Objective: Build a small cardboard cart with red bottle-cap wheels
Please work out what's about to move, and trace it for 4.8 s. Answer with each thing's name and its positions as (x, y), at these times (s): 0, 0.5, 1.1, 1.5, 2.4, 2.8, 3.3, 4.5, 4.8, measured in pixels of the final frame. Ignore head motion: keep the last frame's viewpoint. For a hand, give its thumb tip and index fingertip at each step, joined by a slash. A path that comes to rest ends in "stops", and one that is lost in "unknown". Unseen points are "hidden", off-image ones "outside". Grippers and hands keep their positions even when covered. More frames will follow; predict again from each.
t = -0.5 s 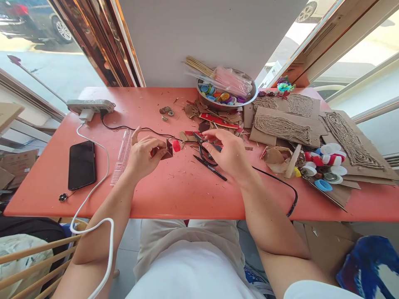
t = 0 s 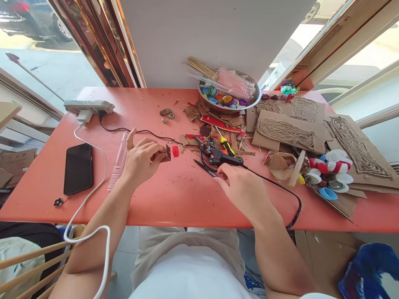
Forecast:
left hand: (161, 150)/(164, 157) (160, 150)/(163, 157) (159, 149)/(161, 155) (164, 155)/(168, 161) (158, 165)/(161, 148) (154, 164)/(159, 153) (155, 163)/(158, 157) stops
right hand: (217, 174)/(216, 177) (227, 163)/(213, 151) (226, 144)/(225, 146) (224, 139)/(219, 137) (182, 162)/(176, 148) (182, 160)/(173, 154) (181, 159)/(174, 158) stops

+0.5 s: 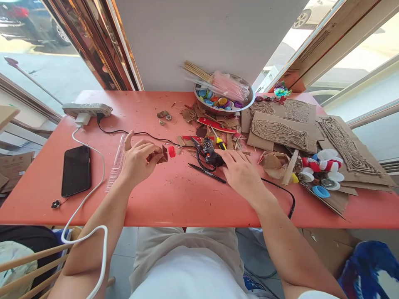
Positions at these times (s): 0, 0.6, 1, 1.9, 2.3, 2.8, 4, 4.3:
red bottle cap: (171, 151) (172, 151) (175, 157) stops
left hand: (158, 151)/(160, 158) (156, 150)/(159, 156) (161, 156)/(166, 162) (156, 167)/(158, 150) (152, 166)/(157, 154) (152, 164)/(156, 158) stops
right hand: (223, 163)/(210, 151) (222, 145)/(221, 147) (220, 140)/(215, 138) (180, 163)/(173, 150) (179, 162)/(171, 156) (178, 160)/(172, 160) stops

